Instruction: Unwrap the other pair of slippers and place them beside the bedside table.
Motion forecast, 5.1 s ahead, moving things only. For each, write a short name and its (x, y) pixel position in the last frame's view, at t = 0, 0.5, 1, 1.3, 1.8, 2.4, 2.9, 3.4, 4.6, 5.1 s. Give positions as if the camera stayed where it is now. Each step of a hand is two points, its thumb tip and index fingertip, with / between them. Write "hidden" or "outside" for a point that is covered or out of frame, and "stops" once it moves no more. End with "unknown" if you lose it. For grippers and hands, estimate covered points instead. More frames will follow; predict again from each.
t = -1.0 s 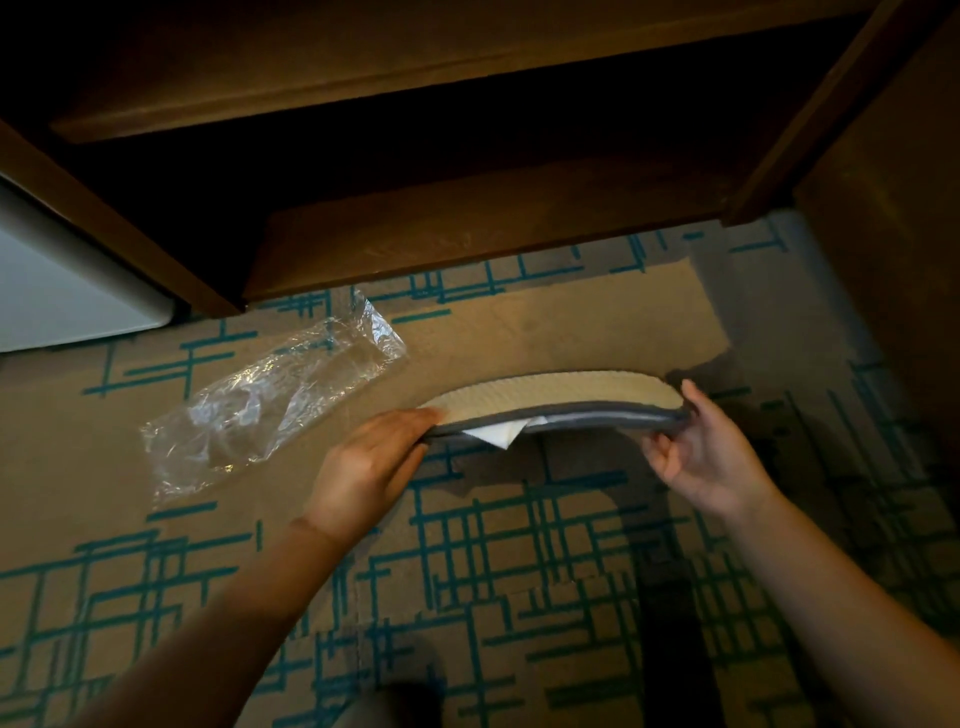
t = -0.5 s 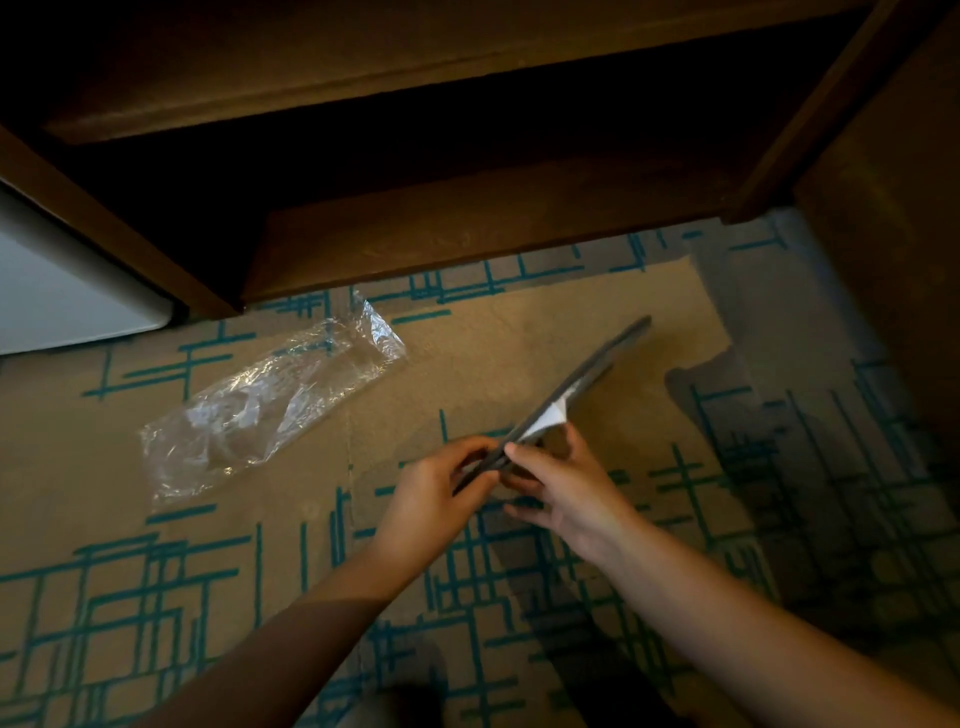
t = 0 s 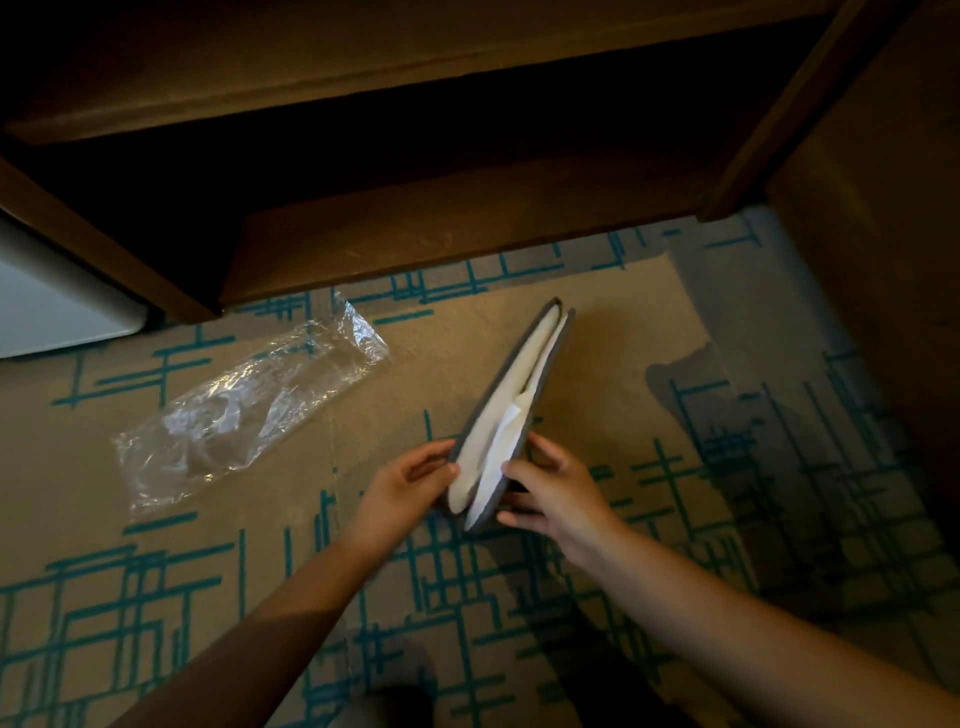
white slipper with grey trim: (501, 399) (529, 407) (656, 512) (656, 512) (642, 512) (683, 503) (751, 490) (759, 481) (773, 471) (772, 470)
white slipper with grey trim: (519, 420) (641, 404) (639, 408) (609, 353) (610, 430) (637, 423) (713, 409) (718, 400) (728, 393) (721, 390)
left hand: (457, 468)/(465, 446) (462, 419)/(471, 412) (517, 415)/(527, 423) (483, 375)/(500, 355) (516, 406)/(527, 350) (500, 466)/(573, 436) (588, 461)/(647, 417) (584, 438)/(622, 409) (598, 431)/(636, 400) (584, 472)/(596, 443)
right hand: (497, 459)/(511, 428) (662, 472)/(659, 457) (606, 471)/(612, 461) (570, 471)/(606, 439) (519, 563)/(564, 502) (558, 536)/(603, 481) (626, 544)/(668, 488) (626, 547)/(668, 503) (636, 532)/(680, 497) (629, 492)/(647, 484)

